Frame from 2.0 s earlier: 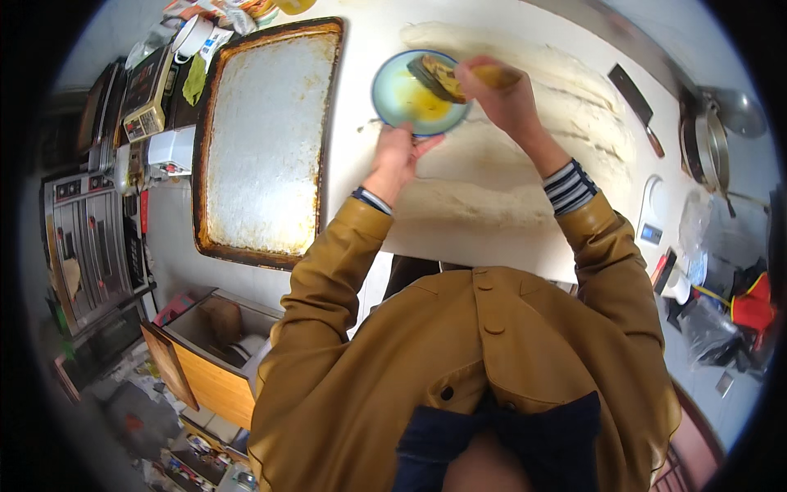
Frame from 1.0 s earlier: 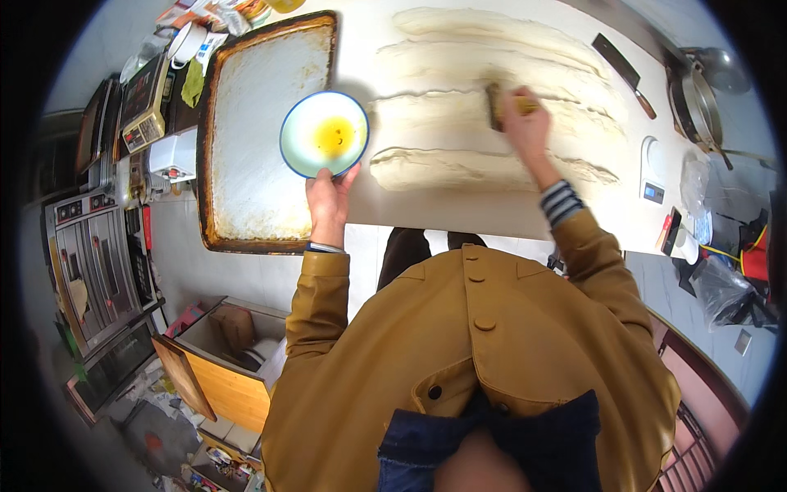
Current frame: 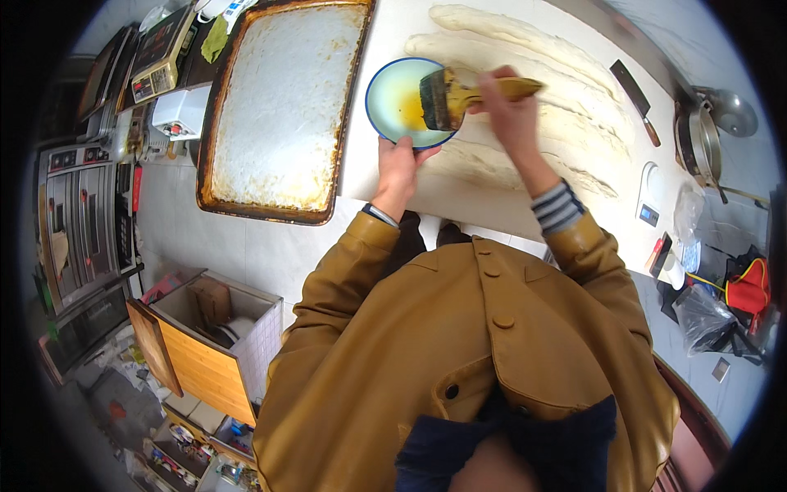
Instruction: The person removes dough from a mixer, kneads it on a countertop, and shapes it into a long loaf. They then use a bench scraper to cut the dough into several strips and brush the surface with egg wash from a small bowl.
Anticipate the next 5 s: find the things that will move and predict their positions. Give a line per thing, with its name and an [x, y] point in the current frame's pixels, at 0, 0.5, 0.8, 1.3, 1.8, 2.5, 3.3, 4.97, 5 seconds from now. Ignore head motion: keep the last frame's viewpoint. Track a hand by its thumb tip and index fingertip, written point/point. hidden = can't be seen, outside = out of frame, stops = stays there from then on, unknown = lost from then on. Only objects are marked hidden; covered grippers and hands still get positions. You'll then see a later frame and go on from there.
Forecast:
blue-rimmed enamel bowl: [412, 103] [407, 109] [406, 108] [397, 98] [361, 118] [339, 114] [375, 106] [356, 55] [356, 54]
wide brush with yellow wooden handle: [472, 95] [503, 78] [491, 107] [517, 143] [640, 186] [443, 167] [600, 140] [437, 14] [447, 10]
left hand: [407, 138]/[404, 122] [403, 146]/[396, 127] [401, 145]/[392, 125] [396, 144]/[383, 115] [364, 160]/[362, 140] [345, 155]/[343, 133] [375, 143]/[366, 125] [359, 85]/[360, 75] [361, 85]/[361, 74]
right hand: [481, 78]/[480, 84] [532, 63]/[523, 68] [514, 86]/[509, 92] [533, 122]/[528, 127] [637, 169]/[641, 177] [439, 169]/[442, 165] [607, 131]/[605, 136] [445, 11]/[449, 16] [450, 4]/[455, 8]

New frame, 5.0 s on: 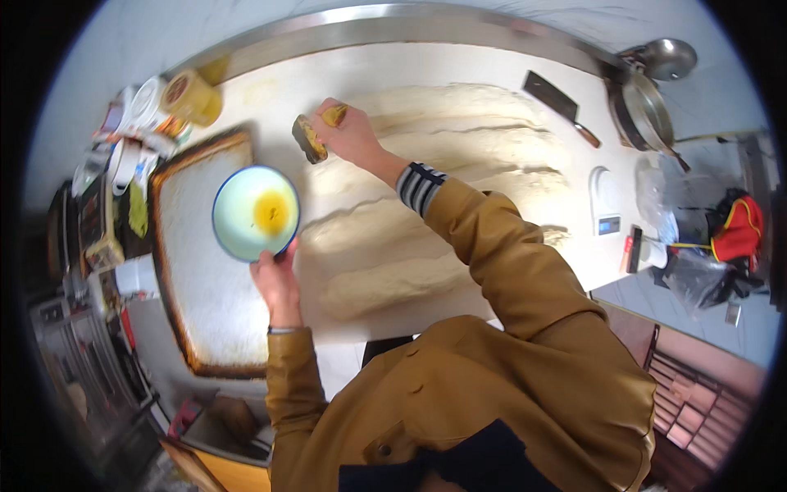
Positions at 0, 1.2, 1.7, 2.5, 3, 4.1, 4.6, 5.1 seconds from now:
blue-rimmed enamel bowl: [256, 214] [274, 202] [317, 199] [544, 208] [602, 170] [640, 94] [649, 95] [643, 82]
wide brush with yellow wooden handle: [318, 129] [340, 117] [489, 130] [623, 241] [636, 195] [666, 110] [664, 113] [664, 128]
left hand: [272, 247]/[269, 230] [284, 245]/[270, 221] [325, 261]/[305, 222] [524, 244]/[529, 222] [588, 192]/[592, 179] [626, 93]/[631, 77] [635, 93]/[643, 80] [630, 84]/[633, 68]
right hand: [319, 120]/[327, 121] [336, 92]/[338, 96] [507, 118]/[503, 114] [633, 249]/[635, 239] [634, 210]/[638, 200] [669, 115]/[668, 109] [667, 116]/[664, 112] [666, 125]/[662, 125]

